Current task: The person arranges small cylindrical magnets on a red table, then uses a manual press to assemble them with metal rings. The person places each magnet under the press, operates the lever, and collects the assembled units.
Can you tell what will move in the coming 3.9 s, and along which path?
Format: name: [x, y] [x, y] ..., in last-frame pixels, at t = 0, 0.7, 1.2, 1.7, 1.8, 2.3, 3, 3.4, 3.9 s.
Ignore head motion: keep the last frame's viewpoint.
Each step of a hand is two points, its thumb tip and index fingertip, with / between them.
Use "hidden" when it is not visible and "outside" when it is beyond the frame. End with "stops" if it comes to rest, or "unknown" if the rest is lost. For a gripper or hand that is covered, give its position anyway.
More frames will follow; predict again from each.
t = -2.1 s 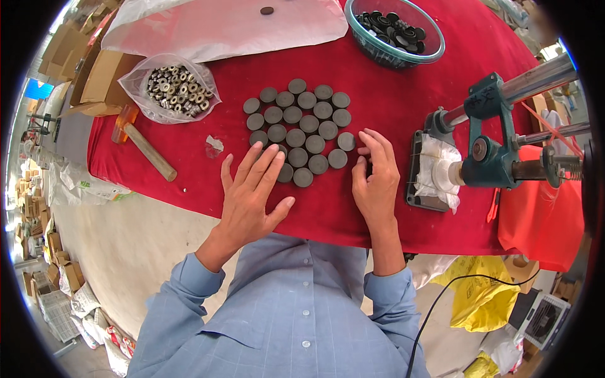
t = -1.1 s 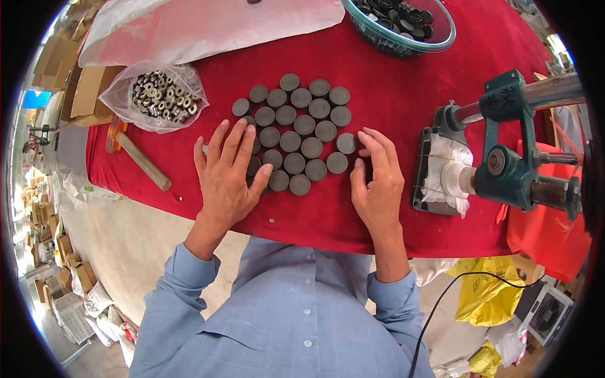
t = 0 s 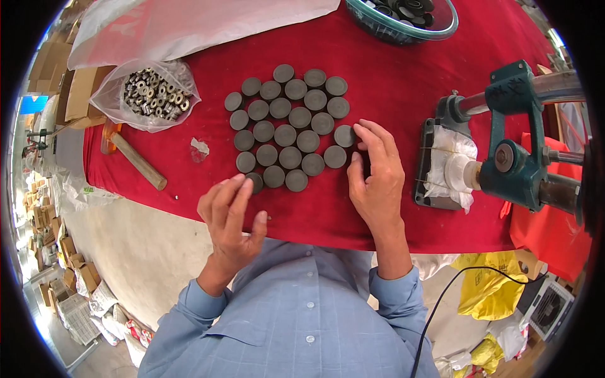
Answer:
dark round magnet: [335, 157] [335, 157] [335, 157] [335, 157] [328, 148] stops
dark round magnet: [345, 135] [345, 135] [345, 135] [344, 135] [344, 132] [341, 122] [344, 113] [337, 121] [333, 128]
dark round magnet: [338, 107] [338, 107] [338, 107] [338, 107] [338, 107] [338, 107] [330, 104] stops
left hand: [260, 211]/[249, 180] [280, 215]/[281, 186] [290, 221]/[297, 194] [281, 200]/[238, 154] [287, 189]/[244, 138] [289, 177]/[244, 121] [292, 171]/[244, 96] [284, 181]/[233, 102] [242, 181]/[209, 139]
right hand: [359, 157]/[358, 128] [355, 156]/[355, 128] [355, 157]/[356, 129] [337, 166]/[350, 125] [333, 160]/[347, 119] [349, 125]/[362, 96] [325, 65]/[322, 50] [308, 64]/[301, 53] [369, 195]/[374, 172]

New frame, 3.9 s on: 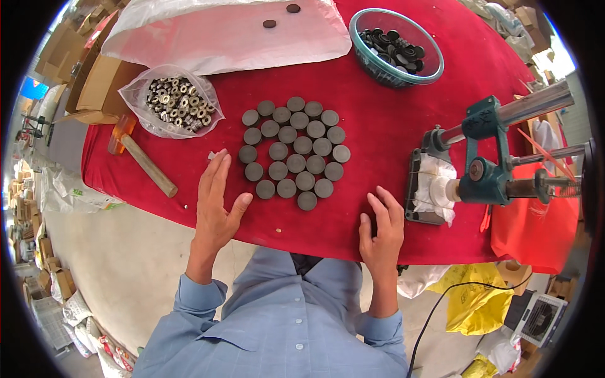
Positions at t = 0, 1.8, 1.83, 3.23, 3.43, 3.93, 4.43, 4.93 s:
teal manual lever press: [478, 170] [478, 170] [478, 170] [429, 150] stops
dark round magnet: [266, 189] [266, 189] [266, 189] [256, 198] [337, 205] [401, 198] [403, 200] hidden
dark round magnet: [334, 171] [334, 171] [334, 171] [334, 171] [334, 171] [334, 171] [334, 171] [351, 174]
left hand: [254, 196]/[228, 154] [261, 195]/[250, 161] [260, 195]/[249, 163] [259, 202]/[254, 181] [324, 206]/[326, 177] [385, 188]/[388, 154] [384, 185]/[384, 153] [331, 186]/[339, 165]
right hand: [366, 213]/[371, 193] [381, 212]/[404, 192] [409, 210]/[430, 195] [393, 166]/[414, 141] [401, 181]/[419, 146] [541, 208]/[548, 171] unknown

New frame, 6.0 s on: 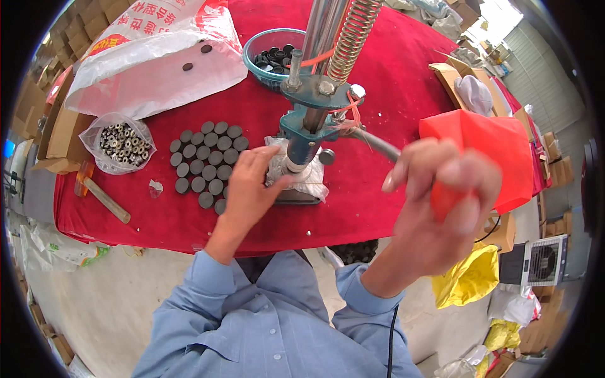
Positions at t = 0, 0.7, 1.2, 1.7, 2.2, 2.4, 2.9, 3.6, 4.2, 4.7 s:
dark round magnet: [246, 158] [246, 160] [287, 167] hidden hidden hidden hidden hidden hidden hidden
dark round magnet: [231, 187] [231, 187] [231, 187] [229, 192] [267, 178] [286, 169] hidden hidden hidden hidden
dark round magnet: [220, 206] [220, 206] [220, 206] [220, 206] [220, 206] [220, 206] [235, 197] [258, 185] hidden hidden
dark round magnet: [216, 187] [216, 187] [216, 187] [216, 187] [216, 187] [216, 187] hidden hidden hidden [274, 174]
left hand: [284, 174]/[277, 146] [248, 170]/[254, 158] [302, 177]/[286, 144] [240, 202]/[239, 185] [276, 188]/[258, 146] [300, 177]/[282, 134] [261, 196]/[252, 169] [266, 192]/[252, 163] [254, 191]/[252, 172] [278, 184]/[266, 150]
right hand: [474, 212]/[444, 163] [412, 294]/[401, 240] [489, 100]/[432, 74] [374, 302]/[369, 264] [466, 238]/[427, 172] [491, 145]/[430, 102] [382, 306]/[367, 257] [488, 121]/[422, 105] [381, 300]/[365, 256] [478, 192]/[418, 149]

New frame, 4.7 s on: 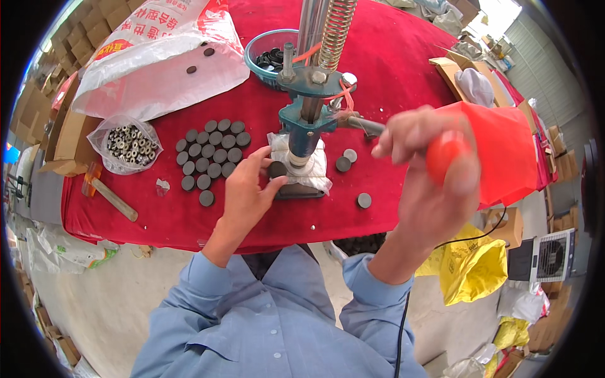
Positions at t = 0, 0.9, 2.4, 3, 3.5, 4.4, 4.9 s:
dark round magnet: [234, 155] [234, 155] [242, 159] [279, 165] [290, 163] hidden hidden
dark round magnet: [229, 169] [229, 169] [229, 169] [229, 169] [229, 169] [282, 163] hidden
left hand: [282, 180]/[268, 147] [215, 209]/[209, 194] [246, 168]/[242, 152] [289, 172]/[271, 142] [303, 171]/[282, 136] [290, 173]/[273, 136] [253, 172]/[246, 151]
right hand: [468, 165]/[408, 131] [384, 286]/[364, 241] [412, 269]/[380, 215] [464, 78]/[400, 85] [469, 152]/[407, 136] [454, 210]/[402, 169] [412, 277]/[374, 222]

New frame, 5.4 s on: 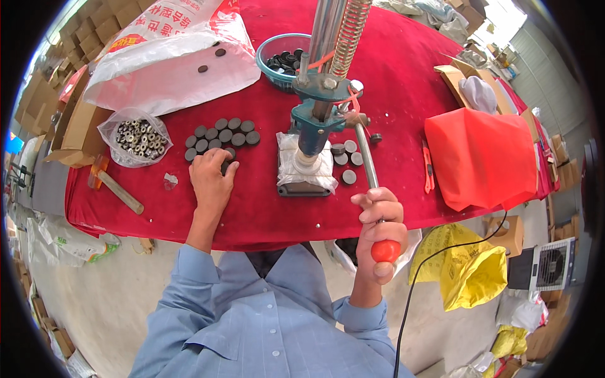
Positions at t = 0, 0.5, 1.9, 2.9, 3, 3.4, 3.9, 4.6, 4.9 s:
dark round magnet: [229, 154] [298, 167] hidden hidden hidden hidden hidden hidden hidden
dark round magnet: [252, 138] [252, 138] [295, 158] hidden hidden hidden hidden hidden hidden
dark round magnet: [238, 139] [238, 139] [238, 139] [260, 157] [280, 163] [301, 163] hidden hidden hidden
dark round magnet: [247, 126] [247, 126] [247, 126] [247, 126] [247, 126] [247, 126] [250, 128] [291, 161] [299, 162]
left hand: [234, 165]/[227, 157] [301, 175]/[288, 156] [295, 169]/[287, 145] [265, 167]/[260, 145] [285, 173]/[278, 145] [305, 168]/[293, 137] [250, 135]/[251, 118] [299, 173]/[288, 135] [311, 168]/[297, 135]
right hand: [387, 275]/[366, 233] [452, 137]/[407, 134] [450, 49]/[403, 69] [420, 255]/[390, 200] [452, 195]/[408, 151] [462, 127]/[412, 107] [392, 272]/[370, 230] [452, 136]/[409, 125] [452, 170]/[407, 146]

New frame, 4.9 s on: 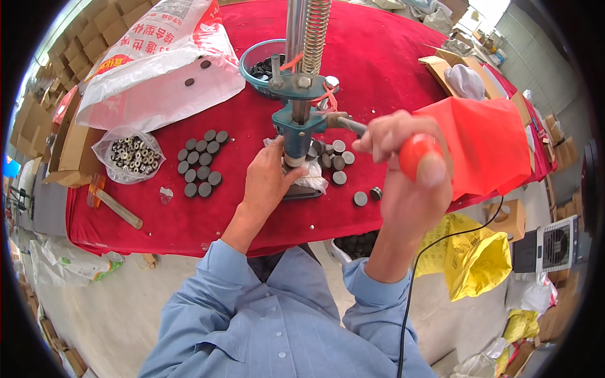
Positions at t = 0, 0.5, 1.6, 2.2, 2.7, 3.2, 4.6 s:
dark round magnet: [204, 189] hidden hidden [270, 172] hidden hidden hidden
dark round magnet: [190, 190] [190, 190] [190, 190] [190, 190] [190, 190] [203, 189] hidden
dark round magnet: [203, 173] [203, 173] [203, 173] [203, 173] [203, 173] [203, 173] [233, 177]
left hand: [303, 170]/[286, 139] [223, 185]/[223, 168] [248, 180]/[237, 163] [277, 179]/[261, 148] [279, 175]/[266, 147] [208, 194]/[201, 182] [237, 182]/[232, 165]
right hand: [431, 160]/[386, 141] [383, 262]/[360, 224] [387, 270]/[361, 229] [440, 109]/[385, 111] [424, 225]/[378, 177] [406, 242]/[371, 190] [380, 268]/[358, 228]

